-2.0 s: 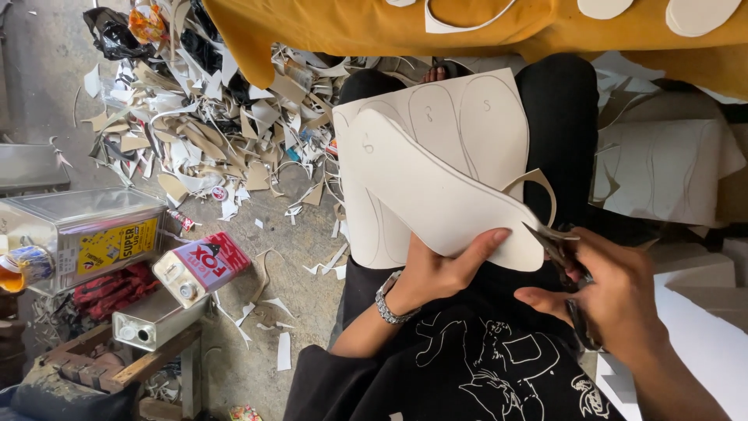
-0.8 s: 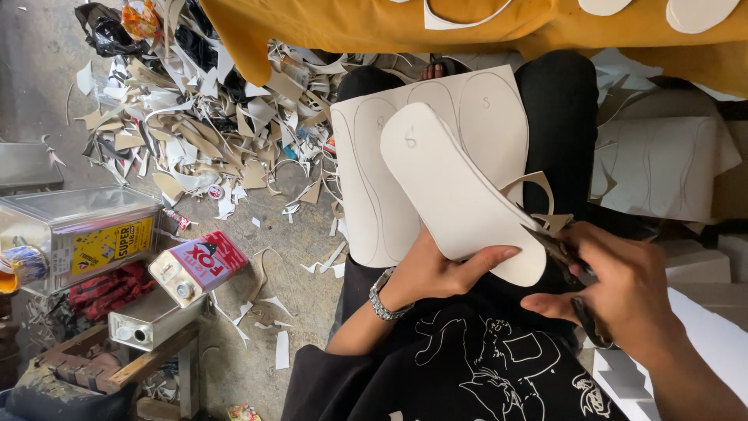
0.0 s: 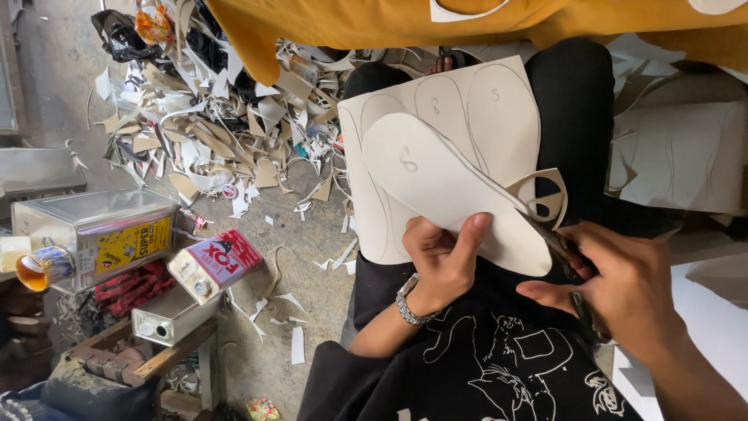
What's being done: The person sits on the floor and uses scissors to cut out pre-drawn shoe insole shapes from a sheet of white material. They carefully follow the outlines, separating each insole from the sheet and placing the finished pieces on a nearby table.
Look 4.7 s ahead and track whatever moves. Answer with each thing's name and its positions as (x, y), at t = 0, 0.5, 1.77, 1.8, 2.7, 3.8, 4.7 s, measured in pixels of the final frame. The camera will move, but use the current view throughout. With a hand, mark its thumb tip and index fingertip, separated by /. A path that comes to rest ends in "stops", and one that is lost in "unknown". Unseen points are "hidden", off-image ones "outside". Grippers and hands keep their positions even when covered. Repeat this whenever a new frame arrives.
black-handled scissors: (568, 267) (572, 266) (577, 278) (576, 278) (573, 275) (585, 244) outside
white insole marked 8: (456, 193) (459, 193) (494, 203) (494, 206) (509, 204) (514, 205) (712, 73)
curled offcut strip: (547, 191) (544, 189) (548, 192) (547, 192) (545, 183) (552, 137) (543, 173)
left hand: (483, 213)/(440, 255) (491, 214)/(449, 256) (481, 219)/(468, 222) (481, 207)/(466, 232) (505, 211)/(489, 244) (510, 210)/(499, 237) (623, 91)/(617, 73)
right hand: (516, 292)/(569, 262) (511, 285)/(580, 266) (514, 291)/(574, 261) (512, 291)/(571, 260) (511, 287)/(560, 243) (530, 269)/(572, 239) (743, 133)/(733, 119)

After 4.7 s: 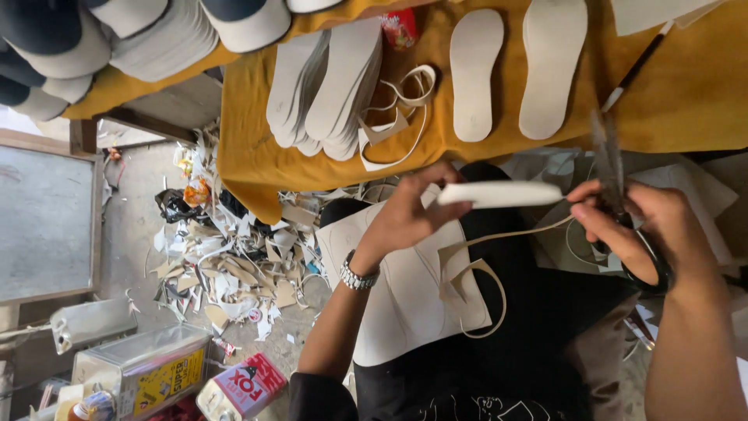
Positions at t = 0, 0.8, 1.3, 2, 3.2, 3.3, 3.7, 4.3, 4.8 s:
black-handled scissors: (619, 210) (605, 290) (619, 274) (568, 284) (517, 284) (512, 292) (530, 383) (514, 344) (507, 336)
white insole marked 8: (500, 194) (474, 76) (457, 131) (457, 131) hidden hidden hidden hidden hidden
white sheet with insole outlines: (403, 281) (403, 281) (403, 281) (403, 281) (403, 281) (392, 279) (399, 246) (423, 243) (424, 242)
curled offcut strip: (473, 263) (473, 263) (481, 272) (380, 232) hidden hidden hidden hidden hidden
left hand: (469, 207)/(458, 198) (487, 67)/(467, 35) (479, 313)/(478, 251) (431, 370)/(437, 348) (416, 374)/(421, 360) (421, 365)/(417, 359) (431, 304)/(418, 284) (477, 296)/(474, 314) (474, 294)/(480, 312)
right hand: (579, 215)/(571, 206) (598, 272)/(577, 264) (593, 266)/(589, 248) (541, 280)/(539, 262) (510, 291)/(499, 263) (508, 302)/(495, 272) (518, 402)/(502, 363) (490, 347)/(496, 342) (484, 345)/(494, 336)

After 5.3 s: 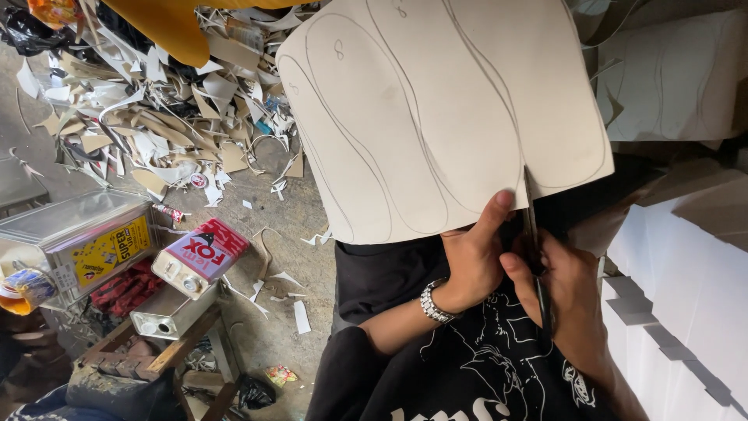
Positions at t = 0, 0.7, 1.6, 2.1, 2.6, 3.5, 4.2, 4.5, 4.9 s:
black-handled scissors: (534, 240) (535, 231) (533, 225) (548, 270) (547, 263) (524, 226) (536, 232) (552, 230) (544, 247)
white sheet with insole outlines: (446, 117) (445, 128) (445, 129) (424, 125) (418, 128) (436, 122) (432, 123) (417, 125) (408, 126)
left hand: (505, 195)/(503, 218) (508, 211)/(504, 201) (493, 208)/(490, 189) (490, 190)/(494, 216) (478, 191)/(491, 233) (481, 200)/(469, 171) (487, 202)/(484, 181) (492, 202)/(502, 234) (482, 200)/(497, 230)
right hand: (503, 255)/(512, 241) (504, 256)/(514, 218) (500, 245)/(517, 233) (534, 280)/(522, 283) (539, 274)/(521, 291) (496, 230)/(502, 210) (515, 243)/(507, 234) (542, 236)/(525, 258) (541, 244)/(518, 268)

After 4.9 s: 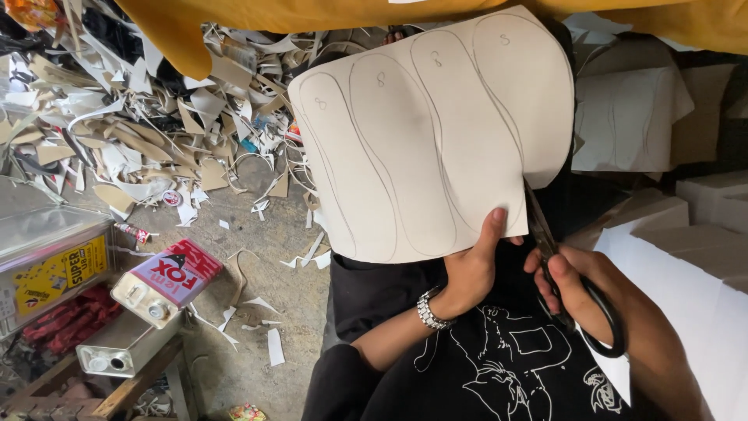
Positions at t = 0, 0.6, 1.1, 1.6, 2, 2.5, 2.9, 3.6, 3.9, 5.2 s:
black-handled scissors: (552, 255) (540, 265) (532, 230) (534, 225) (538, 220) (546, 217) (547, 215) (552, 210) (553, 208) (570, 220)
white sheet with insole outlines: (432, 140) (432, 136) (443, 147) (447, 141) (447, 145) (452, 147) (454, 153) (458, 154) (456, 156) (481, 174)
left hand: (502, 209)/(513, 238) (491, 204)/(502, 227) (501, 217)/(500, 231) (502, 220)/(495, 195) (504, 221)/(508, 248) (507, 232)/(510, 262) (508, 241)/(510, 270) (511, 246)/(511, 273) (508, 247)/(508, 275) (562, 108)/(529, 90)
right hand: (552, 252)/(525, 278) (533, 280)/(516, 287) (521, 243)/(509, 243) (514, 243)/(517, 225) (509, 234)/(526, 240) (515, 233)/(537, 235) (522, 235)/(543, 236) (518, 225)/(547, 231) (518, 221)/(544, 228) (539, 226)/(564, 233)

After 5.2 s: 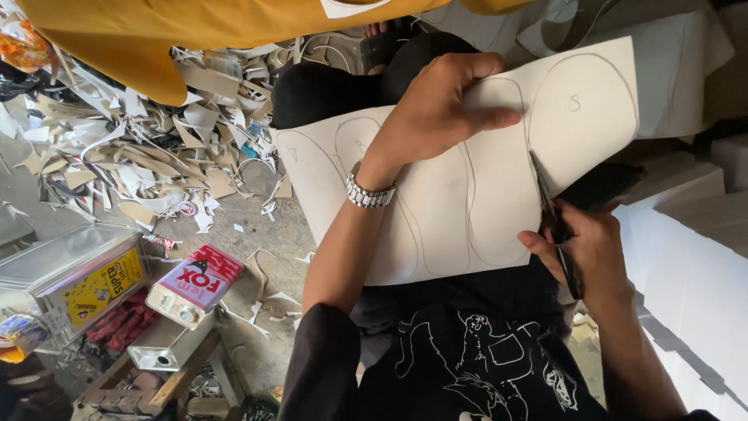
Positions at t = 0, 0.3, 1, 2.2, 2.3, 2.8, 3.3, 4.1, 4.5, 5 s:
black-handled scissors: (554, 225) (551, 222) (543, 218) (529, 194) (530, 190) (531, 177) (531, 171) (633, 282) (537, 267) (524, 292)
white sheet with insole outlines: (450, 187) (449, 187) (444, 192) (429, 195) (427, 197) (408, 219) (361, 241) stops
white insole piece marked 5: hidden hidden hidden hidden hidden (568, 102) (579, 100) (572, 355) (442, 288) (419, 269)
left hand: (521, 119)/(480, 105) (521, 120)/(482, 108) (516, 122)/(483, 113) (509, 131)/(480, 114) (512, 134)/(483, 117) (511, 143)/(526, 31) (598, 50)/(579, 59) (565, 323)/(548, 231) (457, 281)/(442, 257) (437, 264)/(417, 245)
right hand: (519, 235)/(551, 237) (516, 234)/(552, 237) (512, 231)/(547, 244) (494, 206)/(517, 194) (494, 202)/(520, 190) (496, 186)/(522, 191) (491, 173)/(521, 180) (568, 280)/(616, 308) (509, 293)/(508, 243) (488, 321)/(522, 294)

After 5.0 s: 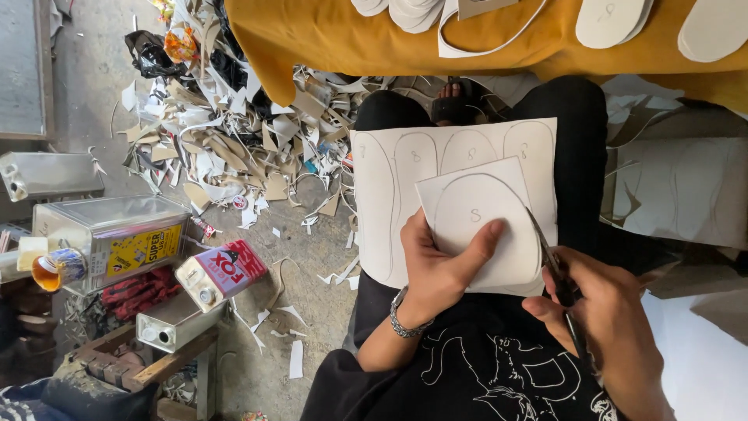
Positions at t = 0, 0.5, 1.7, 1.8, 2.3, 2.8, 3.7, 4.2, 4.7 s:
black-handled scissors: (562, 287) (566, 288) (573, 291) (573, 291) (577, 290) (578, 290) (596, 282) (559, 282) (569, 291)
white insole piece marked 5: (482, 228) (490, 241) (500, 266) (498, 266) (495, 275) (480, 283) (463, 282) (460, 238) (456, 260)
left hand: (498, 225)/(482, 212) (511, 238)/(499, 249) (510, 260)/(468, 287) (508, 261)/(462, 281) (507, 277)/(472, 282) (502, 282)/(436, 270) (354, 216)/(417, 227) (509, 248)/(525, 265) (503, 270)/(512, 265)
right hand: (526, 301)/(558, 296) (522, 316)/(559, 279) (523, 318)/(574, 287) (526, 318)/(567, 286) (535, 328)/(590, 297) (534, 329)/(571, 274) (541, 303)/(603, 280) (514, 298)/(545, 267) (524, 316)/(559, 279)

